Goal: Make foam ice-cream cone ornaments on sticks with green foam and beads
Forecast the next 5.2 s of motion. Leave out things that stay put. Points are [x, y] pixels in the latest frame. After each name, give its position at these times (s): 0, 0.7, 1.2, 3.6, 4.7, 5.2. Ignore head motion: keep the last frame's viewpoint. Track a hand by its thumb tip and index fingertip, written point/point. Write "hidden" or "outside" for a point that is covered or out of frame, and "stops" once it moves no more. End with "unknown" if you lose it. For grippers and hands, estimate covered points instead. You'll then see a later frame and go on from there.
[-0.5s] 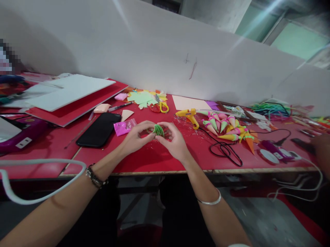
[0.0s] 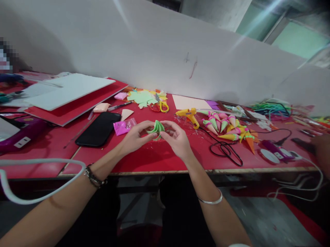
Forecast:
green foam swirl: [158, 128] [157, 131] [158, 132] [158, 134] [173, 130] [173, 128]
left hand: [157, 133]/[161, 127] [156, 131]/[161, 132] [155, 128]/[155, 133] [158, 134]/[159, 135] [134, 114]/[125, 109] [130, 114]/[123, 114]

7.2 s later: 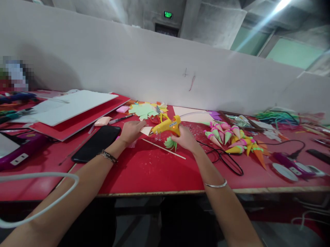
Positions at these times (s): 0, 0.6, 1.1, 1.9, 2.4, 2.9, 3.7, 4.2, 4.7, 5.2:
yellow hot glue gun: [168, 126] [173, 122] [173, 122] [173, 121] [173, 120] [173, 121] [169, 124] [170, 123] [169, 125] [171, 121]
left hand: [146, 128]/[144, 128] [145, 128]/[143, 128] [148, 129]/[144, 127] [150, 134]/[147, 136] [151, 133]/[148, 135] [149, 130]/[145, 131] [144, 124]/[142, 124] stops
right hand: [172, 135]/[173, 131] [180, 130]/[179, 125] [175, 129]/[178, 120] [178, 128]/[179, 120] [178, 128]/[177, 121] [170, 131]/[176, 123] [172, 133]/[173, 129] [176, 132]/[175, 127] [170, 135]/[174, 127] [175, 132]/[175, 128]

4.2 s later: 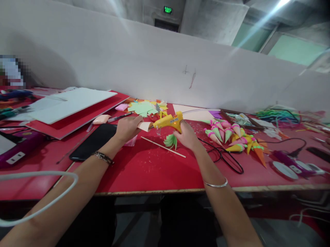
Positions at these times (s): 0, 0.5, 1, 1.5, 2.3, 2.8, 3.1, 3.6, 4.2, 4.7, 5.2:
green foam swirl: [171, 141] [171, 141] [171, 141] [171, 141] [171, 141] [171, 141] [171, 141] [167, 136] [160, 137] [160, 139] [153, 130]
beige foam cone: [145, 126] [146, 128] [146, 126] [144, 125] [138, 122] [138, 128] [137, 128] stops
yellow hot glue gun: [170, 121] [168, 123] [170, 119] [172, 118] [183, 124] stops
left hand: [142, 124]/[140, 122] [143, 125]/[141, 124] [143, 124]/[141, 124] [141, 122]/[139, 122] [135, 128]/[134, 125] [133, 125]/[138, 119] [144, 125]/[151, 118] [162, 138]/[162, 121] [165, 143]/[165, 142] [166, 146]/[163, 144] [159, 132]/[157, 130]
right hand: [176, 130]/[175, 125] [170, 133]/[173, 125] [174, 130]/[174, 126] [177, 128]/[177, 124] [184, 130]/[187, 127] [189, 128]/[192, 129] [172, 133]/[171, 133] [173, 130]/[171, 130] [164, 131]/[163, 132] [164, 133]/[162, 132] [155, 142]/[157, 125]

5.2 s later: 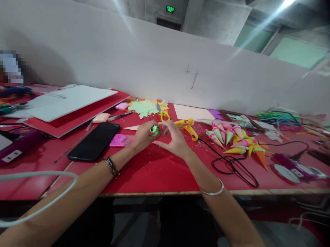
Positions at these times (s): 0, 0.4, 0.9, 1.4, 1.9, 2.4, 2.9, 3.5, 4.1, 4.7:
green foam swirl: [154, 130] [156, 134] [160, 136] [164, 130] [162, 128] [164, 127] [164, 126] [163, 127] stops
left hand: [160, 132]/[158, 131] [159, 136]/[160, 125] [161, 142]/[165, 124] [165, 136]/[164, 123] [161, 128]/[161, 126] [160, 126]/[162, 129] [159, 123]/[164, 125] [160, 123]/[164, 126] [161, 126]/[165, 128] [159, 125]/[163, 125]
right hand: [156, 142]/[158, 125] [153, 142]/[153, 129] [156, 140]/[155, 134] [164, 129]/[165, 126] [164, 129]/[165, 122] [162, 132]/[165, 121] [158, 134]/[163, 120] [159, 133]/[162, 121] [160, 134]/[160, 124] [160, 133]/[160, 124]

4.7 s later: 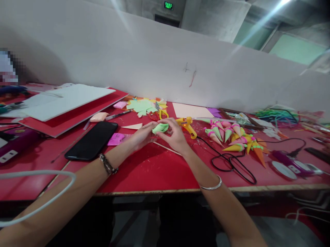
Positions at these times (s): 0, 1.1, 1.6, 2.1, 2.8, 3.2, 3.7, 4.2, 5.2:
left hand: [157, 124]/[161, 123] [157, 121]/[164, 126] [159, 123]/[163, 127] [159, 124]/[164, 126] [157, 124]/[162, 130] [160, 126]/[163, 126] [161, 127]/[162, 124] [158, 124]/[160, 125] [157, 124]/[159, 125]

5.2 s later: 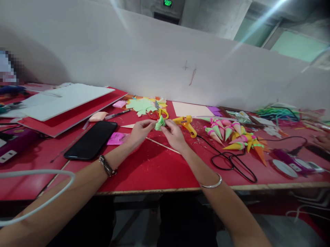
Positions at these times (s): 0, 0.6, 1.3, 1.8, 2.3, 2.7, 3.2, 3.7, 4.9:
green foam swirl: [160, 123] [163, 121] [160, 122] [162, 125] [161, 132] [162, 129] stops
beige foam cone: [130, 126] [130, 126] [130, 126] [130, 126] [130, 126] [130, 126] [130, 126] [130, 126] [138, 125]
left hand: [157, 123]/[159, 124] [157, 123]/[160, 130] [159, 127]/[160, 134] [159, 125]/[159, 137] [158, 130]/[155, 141] [159, 127]/[157, 137] [158, 126]/[158, 130] [159, 128]/[160, 124] [137, 130]/[139, 122]
right hand: [162, 126]/[158, 124] [163, 124]/[161, 122] [162, 126]/[159, 124] [162, 130]/[160, 124] [161, 136]/[157, 130] [161, 132]/[159, 127] [161, 131]/[158, 125] stops

